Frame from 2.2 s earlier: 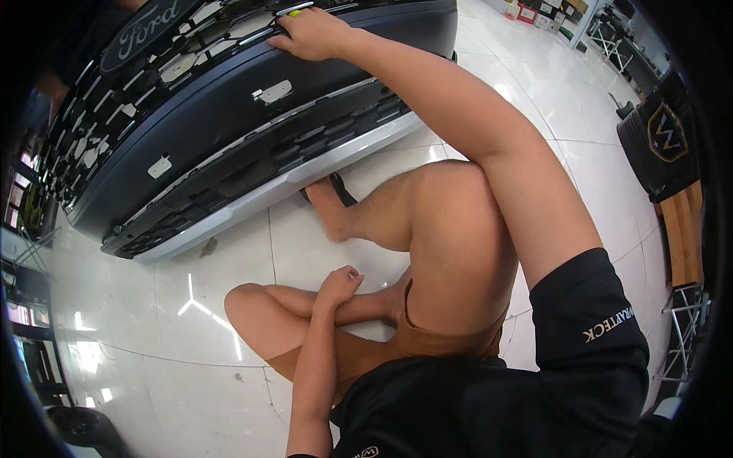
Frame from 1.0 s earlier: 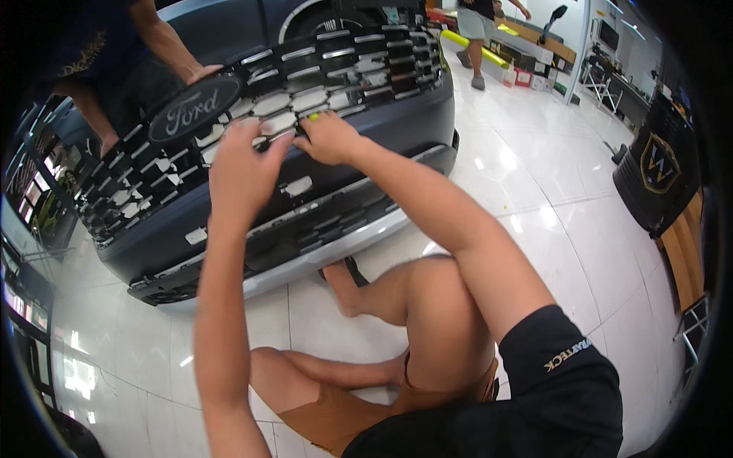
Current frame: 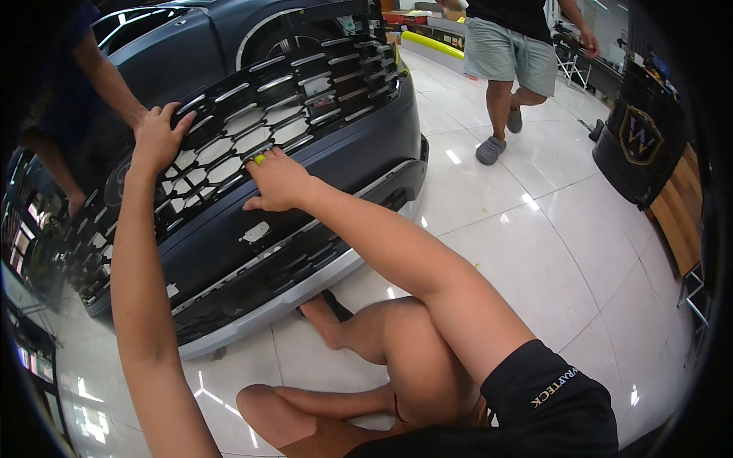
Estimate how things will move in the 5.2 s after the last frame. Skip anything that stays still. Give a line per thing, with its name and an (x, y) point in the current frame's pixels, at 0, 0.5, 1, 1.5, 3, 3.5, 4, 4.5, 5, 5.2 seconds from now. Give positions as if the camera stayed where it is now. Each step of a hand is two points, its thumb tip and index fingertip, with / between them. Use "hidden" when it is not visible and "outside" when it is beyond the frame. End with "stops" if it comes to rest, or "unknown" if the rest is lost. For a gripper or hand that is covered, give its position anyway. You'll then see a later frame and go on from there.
dark Ford front bumper with grille: (197, 227) (199, 226) (195, 230) (194, 233) (192, 248) (186, 256) (199, 236) (203, 235) (197, 235) (196, 236)
left hand: (188, 115)/(174, 105) (196, 129)/(171, 102) (179, 139)/(168, 105) (174, 132)/(167, 101) (251, 272)/(267, 271) (254, 273)/(270, 275) (264, 261)/(278, 271) (270, 258)/(283, 268) (265, 260)/(280, 264) (262, 261)/(278, 266)
right hand: (246, 209)/(253, 171) (246, 209)/(253, 171) (243, 211)/(250, 172) (238, 213)/(244, 174) (223, 191)/(252, 179) (212, 183)/(247, 172) (244, 169)/(268, 158) (250, 169)/(276, 161) (241, 177)/(267, 164) (239, 178)/(264, 168)

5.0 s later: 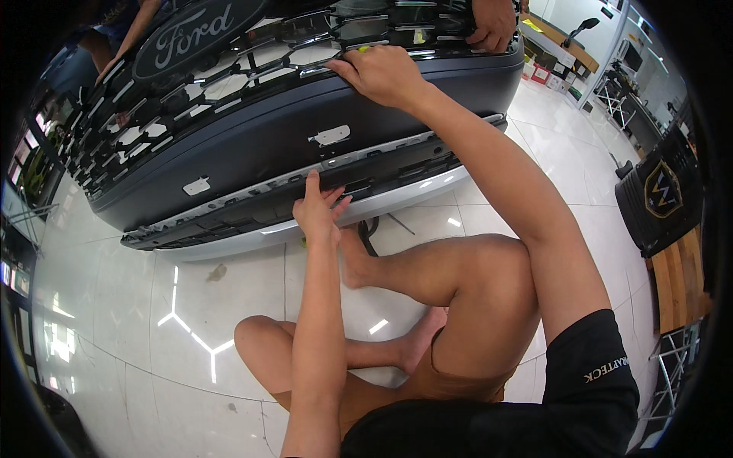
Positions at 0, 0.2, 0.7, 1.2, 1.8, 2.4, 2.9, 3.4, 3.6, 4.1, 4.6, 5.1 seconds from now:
dark Ford front bumper with grille: (246, 120) (244, 121) (245, 120) (246, 136) (248, 160) (262, 158) (276, 128) (274, 119) (271, 114) (271, 125) (277, 134) (270, 131)
black lower grille with silver trim: (275, 213) (272, 215) (275, 212) (277, 213) (270, 215) (277, 208) (285, 207) (292, 203) (288, 205) (290, 204) (288, 208) (274, 223)
left hand: (313, 171)/(323, 182) (310, 172)/(319, 184) (312, 169)/(323, 182) (311, 169)/(316, 188) (300, 169)/(305, 189) (252, 239)/(267, 245) (270, 232)/(280, 218) (275, 233)/(287, 224) (269, 232)/(281, 222) (270, 228)/(285, 221) (281, 226)/(242, 261) (280, 178)/(206, 208)
right hand: (329, 68)/(355, 68) (325, 68)/(350, 71) (328, 66)/(352, 65) (337, 51)/(359, 59) (335, 64)/(360, 68) (353, 48)/(367, 45) (353, 39)/(379, 45) (347, 31)/(375, 42) (345, 25)/(374, 36) (342, 29)/(373, 42) (341, 33)/(373, 45) unknown

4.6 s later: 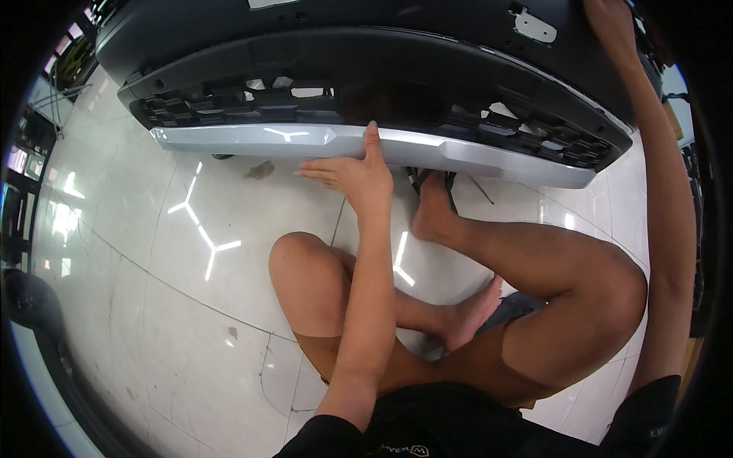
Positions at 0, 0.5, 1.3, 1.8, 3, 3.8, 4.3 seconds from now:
dark Ford front bumper with grille: (418, 9) outside outside outside outside outside outside
black lower grille with silver trim: (392, 105) (396, 108) (386, 103) (414, 99) (421, 96) (400, 92) (395, 87)
left hand: (372, 125)/(297, 155) (419, 56)/(282, 60) (404, 53)/(281, 43) (412, 47)/outside outside (599, 0)/outside unknown

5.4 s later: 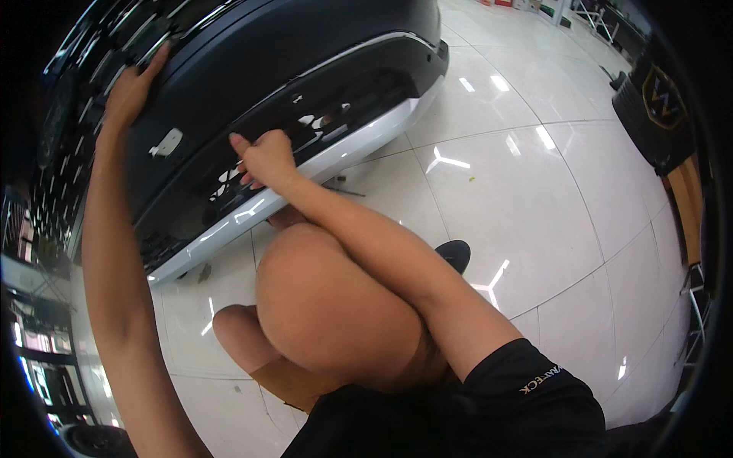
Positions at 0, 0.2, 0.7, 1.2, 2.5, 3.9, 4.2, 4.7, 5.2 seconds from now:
dark Ford front bumper with grille: (120, 183) (119, 176) (112, 187) (117, 188) (104, 176) stops
black lower grille with silver trim: (189, 218) (187, 215) (185, 218) (188, 222) (178, 222) (182, 225) (193, 224) (195, 228) (204, 216)
left hand: (163, 53)/(142, 81) (152, 54)/(138, 85) (157, 53)/(138, 88) (165, 62)/(143, 82) (207, 154)/(144, 144) (214, 148)/(148, 170) (182, 203)/(149, 221) (192, 194)/(158, 230) (203, 185)/(164, 223)
right hand: (231, 139)/(243, 168) (229, 142)/(242, 164) (226, 145)/(241, 166) (226, 145)/(241, 168) (429, 90)/(432, 97) (218, 228)/(228, 210) (207, 185)/(218, 176) (201, 329)/(198, 317) (192, 319)/(187, 307)

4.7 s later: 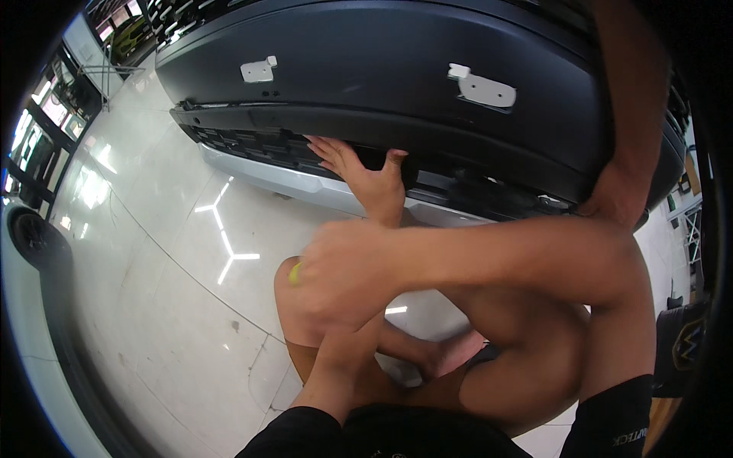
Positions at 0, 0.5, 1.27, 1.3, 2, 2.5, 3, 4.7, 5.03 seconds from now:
black lower grille with silver trim: (349, 160) (368, 160) (338, 145) (336, 144) (335, 146) (333, 145) (311, 142) (410, 182) (422, 175)
left hand: (422, 148)/(319, 130) (426, 145)/(334, 129) (198, 324)/(181, 320) (197, 326)/(181, 321) (186, 302)/(178, 297) (203, 137)/(228, 130) (210, 128)/(232, 123) (209, 121)/(230, 129) (212, 118)/(231, 136)
right hand: (324, 315)/(329, 297) (305, 282)/(304, 261) (352, 136)/(322, 124) (351, 137)/(323, 125) (345, 126)/(339, 118) (360, 132)/(353, 119) (344, 128)/(335, 112) (190, 184)/(194, 174) (189, 165)/(208, 159)

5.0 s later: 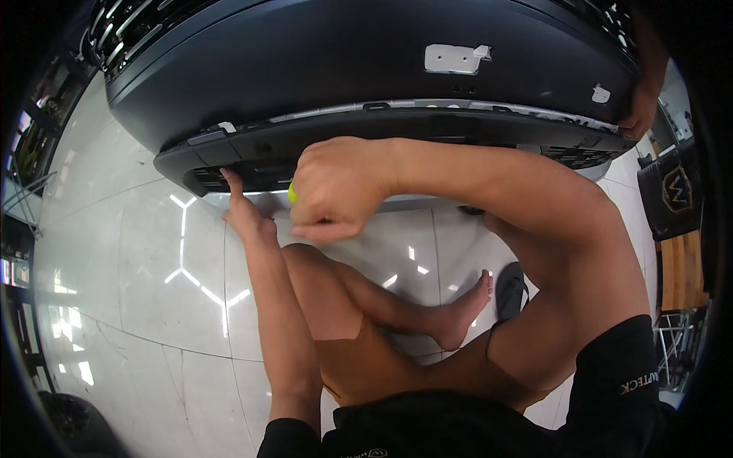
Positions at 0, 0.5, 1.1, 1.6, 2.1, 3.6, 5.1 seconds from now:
dark Ford front bumper with grille: (555, 40) (555, 40) (555, 40) (555, 40) (555, 40) (530, 29) (583, 60)
black lower grille with silver trim: (504, 155) (486, 150) (489, 140) (496, 142) (487, 143) (481, 164) (485, 167)
left hand: (224, 171)/(239, 187) (217, 178)/(230, 181) (209, 177)/(226, 174) (246, 156)/(234, 143) (297, 114)/(223, 141) (257, 117)/(195, 148) (196, 139)/(187, 130)
right hand: (300, 241)/(328, 219) (471, 224)/(490, 212) (566, 111)/(529, 127) (569, 110)/(539, 112) (393, 0)/outside (166, 6)/outside (152, 4)/outside

